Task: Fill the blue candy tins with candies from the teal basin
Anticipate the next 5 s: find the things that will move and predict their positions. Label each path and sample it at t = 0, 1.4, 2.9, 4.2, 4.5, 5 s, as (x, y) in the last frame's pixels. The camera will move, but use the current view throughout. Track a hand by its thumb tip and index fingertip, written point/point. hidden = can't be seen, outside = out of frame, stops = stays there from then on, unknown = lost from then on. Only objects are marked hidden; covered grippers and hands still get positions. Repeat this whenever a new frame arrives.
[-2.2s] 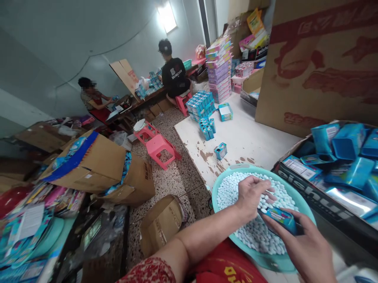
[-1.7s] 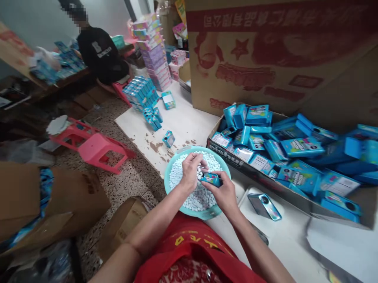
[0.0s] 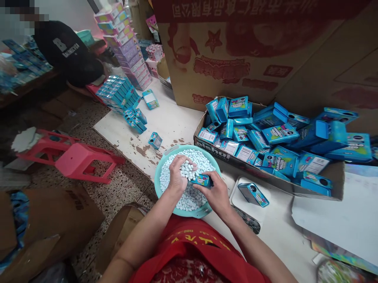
blue candy tin: (200, 180) (203, 180) (206, 179) (205, 178) (209, 179) (209, 178)
left hand: (187, 157)/(187, 160) (194, 154)/(196, 163) (194, 158)/(192, 162) (197, 155)/(196, 163) (200, 161)/(199, 159) (202, 162)/(201, 165)
right hand: (195, 182)/(201, 176) (197, 181)/(205, 174) (201, 182)/(208, 176) (199, 181)/(206, 175) (205, 181)/(212, 174) (206, 181)/(214, 175)

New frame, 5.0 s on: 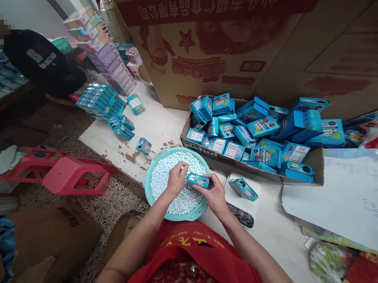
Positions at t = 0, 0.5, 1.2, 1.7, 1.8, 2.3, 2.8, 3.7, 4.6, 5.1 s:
blue candy tin: (198, 180) (204, 177) (254, 215) (304, 224) (299, 221) (254, 187) (245, 186) (245, 186) (245, 186) (249, 187)
blue candy tin: (243, 189) (243, 189) (243, 189) (246, 187) (246, 188) (229, 180) (214, 195) (204, 193) (133, 154) (141, 156)
left hand: (188, 165)/(188, 168) (187, 170)/(187, 171) (211, 167)/(211, 168) (241, 189)/(255, 177) (241, 189)/(256, 182) (233, 187)/(234, 176) (199, 175)/(208, 175) (186, 169)/(193, 171) (131, 160)/(129, 159) (141, 160)/(139, 161)
right hand: (194, 185)/(202, 177) (201, 186)/(209, 174) (258, 222)/(263, 208) (313, 227)/(326, 229) (308, 224)/(320, 225) (253, 188)/(262, 186) (211, 198)/(217, 195) (201, 199)/(206, 191) (248, 185)/(254, 179) (243, 192)/(257, 186)

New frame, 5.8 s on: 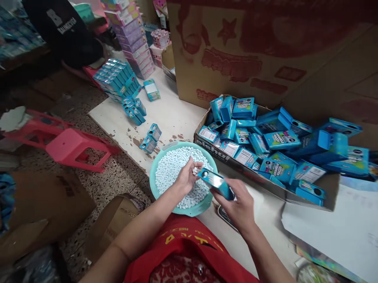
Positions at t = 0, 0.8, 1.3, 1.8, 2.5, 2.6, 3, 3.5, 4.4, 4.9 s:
blue candy tin: (215, 183) (211, 193) (214, 196) (237, 199) (248, 200) (248, 200) (248, 200) (246, 190) (237, 196) (250, 205)
handful of white candies: (196, 171) (197, 179) (202, 180) (195, 177) (189, 175) (189, 175) (187, 176) hidden hidden hidden
left hand: (192, 158)/(203, 165) (197, 166)/(203, 172) (204, 169)/(207, 173) (200, 164)/(201, 170) (194, 164)/(196, 166) (194, 165)/(196, 167) (192, 165)/(195, 167) (201, 165)/(202, 166) (203, 167)/(205, 168) (196, 167)/(195, 167)
right hand: (214, 190)/(218, 181) (208, 195)/(213, 193) (211, 198)/(215, 195) (235, 205)/(240, 198) (261, 222)/(263, 216) (265, 224)/(265, 218) (263, 223)/(259, 217) (242, 192)/(250, 189) (237, 201)/(242, 195) (248, 209)/(259, 205)

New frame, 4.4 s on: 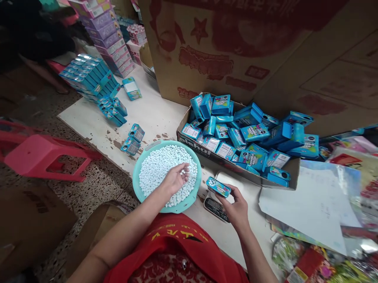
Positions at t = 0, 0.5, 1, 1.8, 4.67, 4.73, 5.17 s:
blue candy tin: (219, 188) (231, 194) (231, 193) (205, 186) hidden hidden hidden
left hand: (185, 164)/(187, 164) (179, 165)/(178, 164) (187, 190)/(192, 180) (194, 187)/(202, 174) (104, 122)/(92, 120) (106, 125)/(96, 122) (169, 187)/(169, 171)
right hand: (217, 192)/(222, 186) (229, 199)/(239, 193) (234, 206)/(241, 201) (204, 189)/(206, 180) (188, 173)/(202, 167) (190, 173)/(204, 166) (198, 170)/(214, 162)

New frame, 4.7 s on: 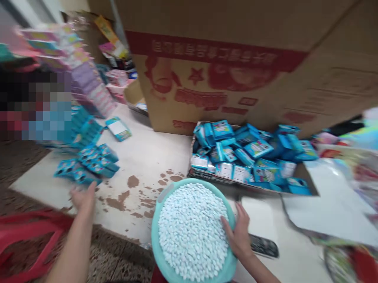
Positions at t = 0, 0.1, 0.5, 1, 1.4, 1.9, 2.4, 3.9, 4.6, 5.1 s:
blue candy tin: (258, 149) (258, 149) (258, 149) (262, 155) (266, 161) (258, 211) (245, 240) (221, 225) (219, 227) (217, 225)
left hand: (96, 180)/(78, 182) (102, 184)/(86, 184) (207, 246)/(204, 224) (200, 215)/(194, 204) (195, 216)/(192, 209) (198, 222)/(194, 212) (200, 220)/(194, 212) (219, 210)/(212, 210) (218, 213)/(218, 223) (221, 213)/(219, 217)
right hand: (224, 218)/(236, 203) (226, 217)/(238, 203) (238, 211)/(253, 197) unknown

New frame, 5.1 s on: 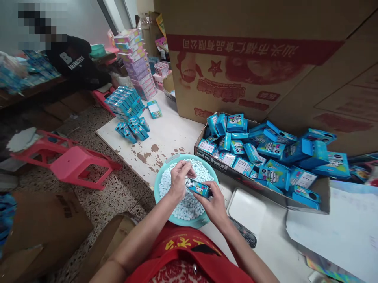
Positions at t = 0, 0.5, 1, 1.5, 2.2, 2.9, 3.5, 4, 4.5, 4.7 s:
blue candy tin: (198, 188) (204, 190) (209, 189) (200, 190) (203, 192) (201, 190) (209, 191) (205, 187) (165, 153) (148, 149)
left hand: (191, 165)/(192, 170) (193, 165)/(192, 168) (193, 180)/(191, 183) (193, 164)/(191, 168) (194, 166)/(191, 172) (192, 164)/(190, 172) (194, 181)/(196, 177) (197, 190)/(202, 186) (162, 157)/(160, 159) (146, 151)/(145, 152)
right hand: (195, 193)/(200, 187) (205, 196)/(209, 189) (207, 193)/(212, 188) (198, 193)/(202, 187) (199, 195)/(203, 188) (199, 193)/(204, 186) (209, 195)/(214, 187) (204, 191)/(209, 184) (211, 185)/(212, 181) (223, 176)/(224, 174)

